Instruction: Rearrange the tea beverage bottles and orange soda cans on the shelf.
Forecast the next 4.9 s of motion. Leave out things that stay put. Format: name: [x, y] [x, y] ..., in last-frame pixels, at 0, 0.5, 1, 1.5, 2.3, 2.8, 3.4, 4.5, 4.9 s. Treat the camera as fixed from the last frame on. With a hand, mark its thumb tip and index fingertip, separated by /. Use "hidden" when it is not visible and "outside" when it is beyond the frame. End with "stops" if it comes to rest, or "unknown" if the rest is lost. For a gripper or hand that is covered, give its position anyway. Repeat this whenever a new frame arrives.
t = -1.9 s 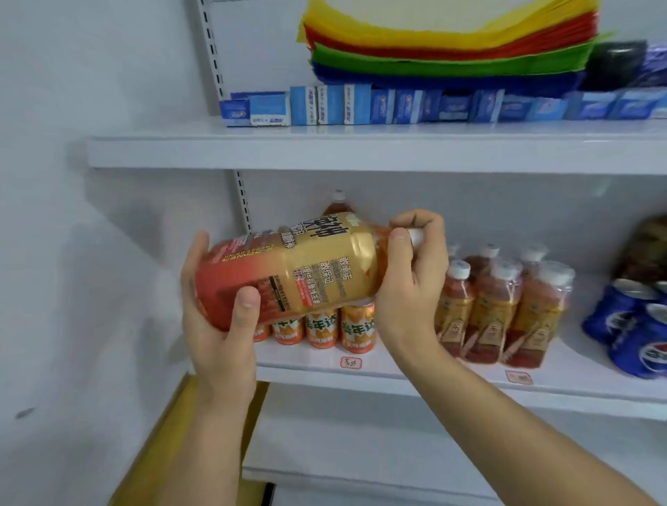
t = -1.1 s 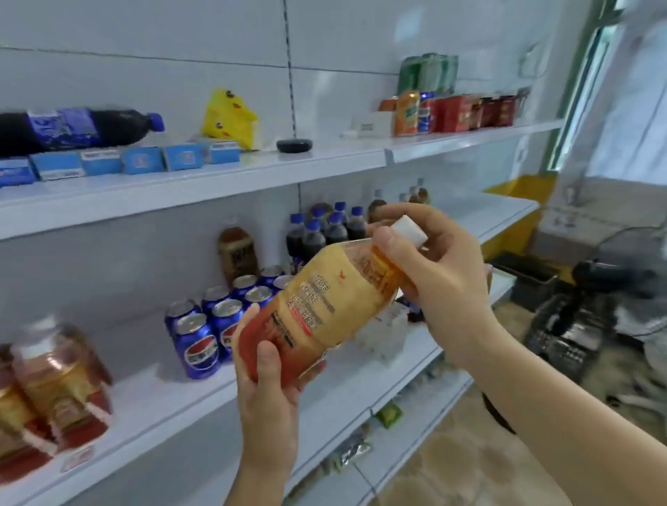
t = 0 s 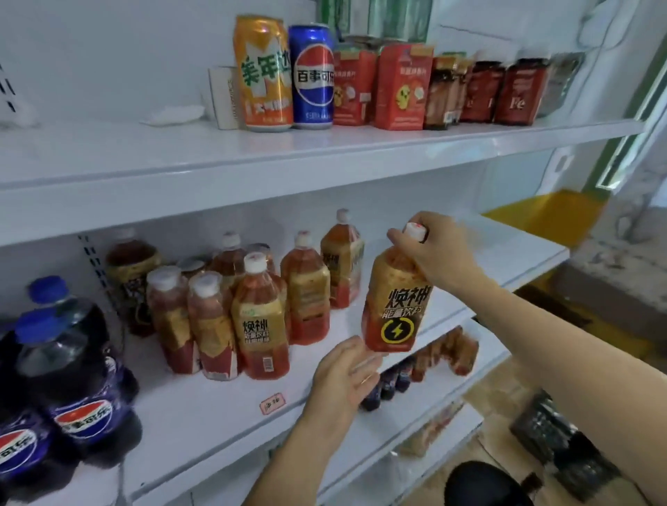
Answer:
large gold-label tea bottle: [397, 295] [381, 277] [371, 257] [371, 257] [371, 257] [371, 257] hidden hidden hidden
small gold and red drink bottle: [173, 321] [173, 321] [172, 317] [169, 312] [163, 405] outside hidden hidden hidden
small gold and red drink bottle: [214, 329] [214, 329] [214, 329] [216, 342] [227, 343] outside hidden hidden hidden
left hand: [364, 348]/[370, 343] [205, 332]/[219, 318] [175, 292]/[146, 280] [194, 323]/[151, 291] [193, 427]/[115, 387] outside unknown
right hand: [389, 229]/[409, 243] [362, 223]/[380, 233] [174, 275]/[186, 271] [202, 325]/[161, 258] [188, 334]/[166, 255] outside unknown

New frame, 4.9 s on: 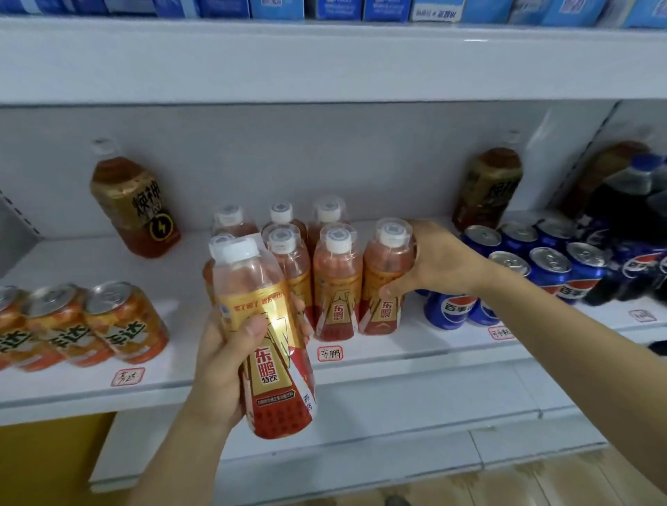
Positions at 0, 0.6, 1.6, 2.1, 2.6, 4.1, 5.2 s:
small gold and red drink bottle: [263, 339] [340, 282] [412, 195] [378, 215] stops
small gold and red drink bottle with white cap: [217, 266] [217, 266] [217, 266] [217, 266] [235, 296] stops
left hand: [278, 310]/[284, 282] [377, 274]/[350, 224] [365, 212]/[355, 185] [340, 166]/[314, 133] [224, 283]/[218, 258] [224, 297]/[238, 287] [261, 329]/[227, 297]
right hand: [377, 294]/[374, 248] [424, 202]/[427, 176] [408, 183]/[410, 150] [371, 223]/[366, 204] [383, 192]/[368, 206] [410, 270]/[386, 271] [402, 284]/[429, 232]

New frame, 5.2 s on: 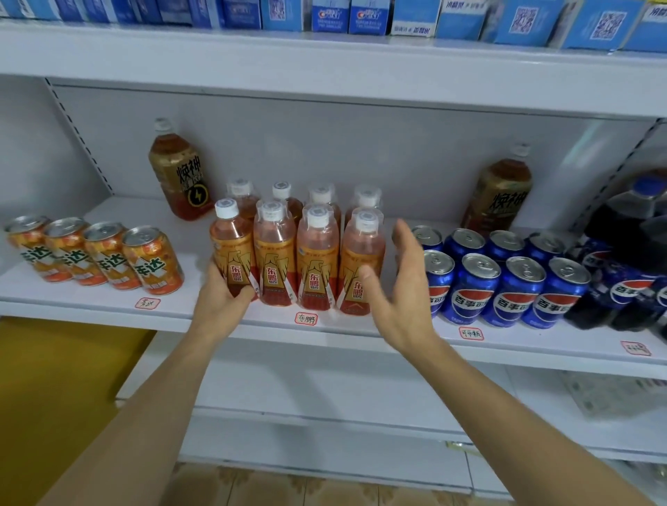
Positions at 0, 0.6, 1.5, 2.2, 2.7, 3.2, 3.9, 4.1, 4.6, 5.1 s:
small gold and red drink bottle: [361, 264] [361, 264] [357, 265] [376, 263] hidden hidden hidden hidden hidden hidden
left hand: [252, 286]/[231, 255] [257, 286]/[233, 255] [261, 292]/[234, 258] [384, 246]/[401, 220] outside outside outside outside outside outside
right hand: [363, 260]/[397, 220] [350, 206]/[350, 190] [357, 252]/[348, 213] [471, 210]/[472, 185] outside outside outside outside outside outside

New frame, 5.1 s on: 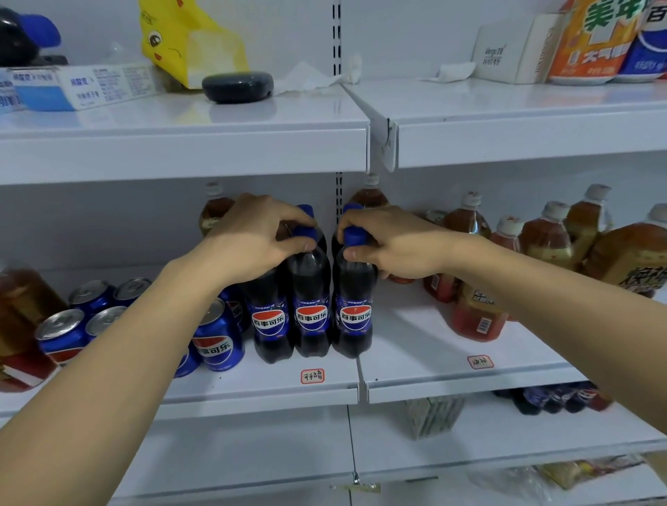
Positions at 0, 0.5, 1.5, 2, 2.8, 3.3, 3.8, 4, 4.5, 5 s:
orange Mirinda soda can: hidden hidden [402, 255] [402, 255] [402, 255] [409, 260] [405, 253] [421, 278] outside hidden
left hand: [314, 241]/[317, 218] [313, 240]/[316, 220] [306, 214]/[307, 203] [242, 214]/[242, 182] [266, 268]/[255, 223] [261, 257]/[264, 220] [271, 263]/[266, 218] [251, 264]/[256, 228] [97, 450]/[56, 368] outside
right hand: [344, 251]/[343, 241] [344, 251]/[345, 239] [332, 223]/[346, 222] [367, 223]/[370, 215] [349, 299]/[363, 241] [399, 232]/[403, 217] [402, 246]/[404, 236] [414, 261]/[424, 225] outside outside

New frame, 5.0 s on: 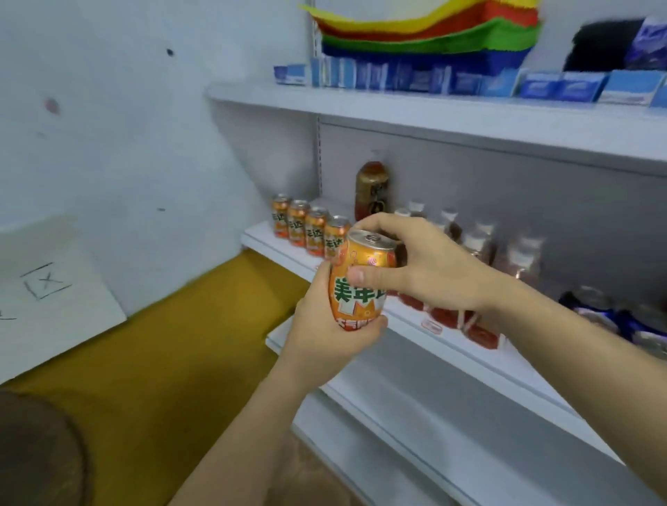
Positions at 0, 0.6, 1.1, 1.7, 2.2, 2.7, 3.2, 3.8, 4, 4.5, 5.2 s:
orange Mirinda soda can: [361, 281] [288, 162] [279, 157] [286, 186] [288, 189] [290, 191] [293, 193] [293, 193] hidden hidden hidden
left hand: [382, 320]/[360, 267] [305, 192]/[296, 175] [258, 181]/[269, 184] [270, 189]/[294, 201] [276, 196]/[295, 206] [276, 203]/[295, 206] [253, 172]/[279, 183] [378, 176]/[401, 173] [555, 279]/[604, 266] outside outside
right hand: [348, 272]/[348, 242] [303, 160]/[303, 153] [291, 155]/[298, 152] [288, 194]/[298, 193] [288, 193]/[299, 191] [288, 192]/[299, 189] [294, 168]/[302, 169] [415, 190]/[428, 175] outside unknown

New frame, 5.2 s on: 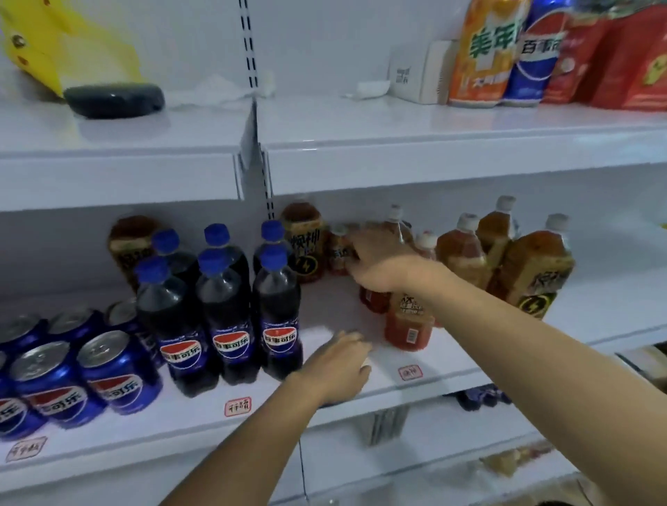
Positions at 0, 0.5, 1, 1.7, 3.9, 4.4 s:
large gold-label tea bottle: [303, 242] [305, 243] [352, 290] [542, 344] [553, 289] [553, 289]
orange Mirinda soda can: [339, 250] [339, 250] [339, 250] [339, 250] hidden [355, 241]
left hand: [368, 363]/[366, 355] [361, 346]/[366, 345] [366, 367]/[365, 370] [540, 425]/[506, 345] unknown
right hand: [350, 260]/[348, 255] [298, 213]/[302, 221] [320, 227]/[338, 239] [561, 263]/[581, 271] unknown

